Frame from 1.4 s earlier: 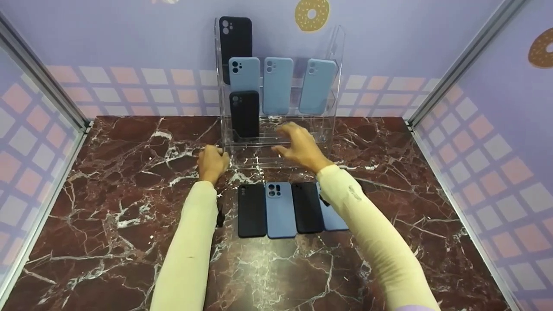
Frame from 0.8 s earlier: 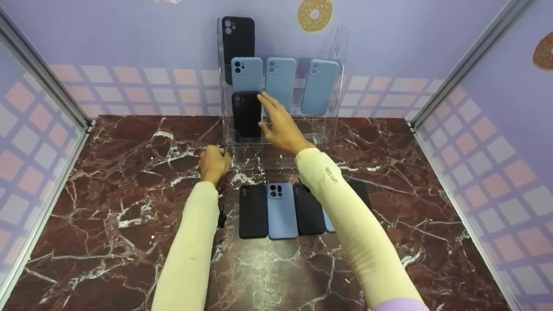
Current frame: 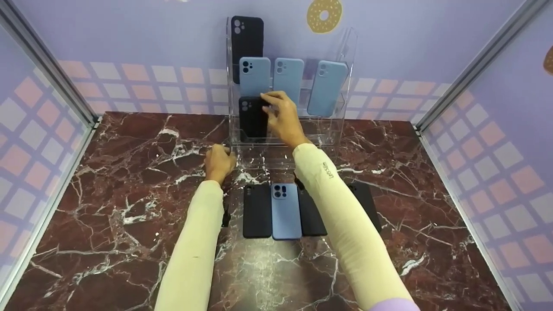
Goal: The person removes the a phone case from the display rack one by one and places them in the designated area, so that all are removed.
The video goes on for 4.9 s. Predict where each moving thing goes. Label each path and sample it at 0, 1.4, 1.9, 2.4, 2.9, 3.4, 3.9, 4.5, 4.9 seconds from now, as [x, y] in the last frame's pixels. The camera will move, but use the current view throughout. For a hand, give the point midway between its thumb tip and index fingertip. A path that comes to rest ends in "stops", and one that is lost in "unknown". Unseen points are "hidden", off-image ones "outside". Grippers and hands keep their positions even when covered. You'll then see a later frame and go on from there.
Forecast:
black phone case: [253, 117] [307, 134] [368, 162] [391, 184] [394, 198] [391, 205] [389, 207] [388, 208] [394, 206]
right hand: [260, 97] [319, 110] [376, 138] [394, 157] [396, 168] [392, 175] [389, 177] [388, 179] [384, 172]

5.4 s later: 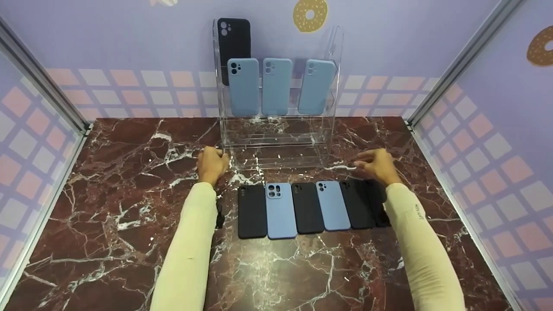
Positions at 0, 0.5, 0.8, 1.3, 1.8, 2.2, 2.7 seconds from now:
left hand: [224, 152] [224, 153] [224, 152] [223, 152] [223, 147] [229, 113] [291, 77]
right hand: [353, 157] [330, 152] [324, 148] stops

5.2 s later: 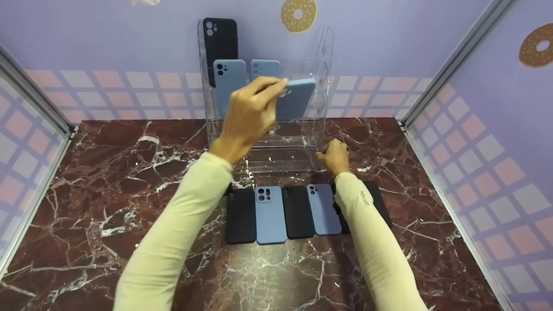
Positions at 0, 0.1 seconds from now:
light blue phone case: [294, 99] [282, 108]
left hand: [282, 83] [270, 91]

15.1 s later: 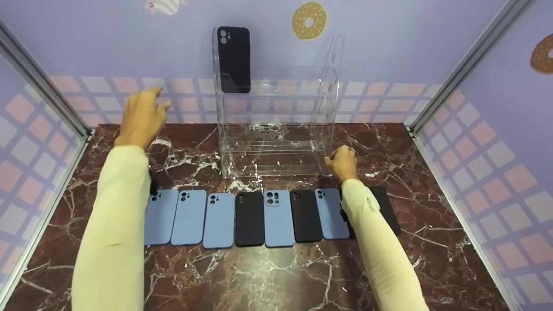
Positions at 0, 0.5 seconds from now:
left hand: [166, 92] [217, 36]

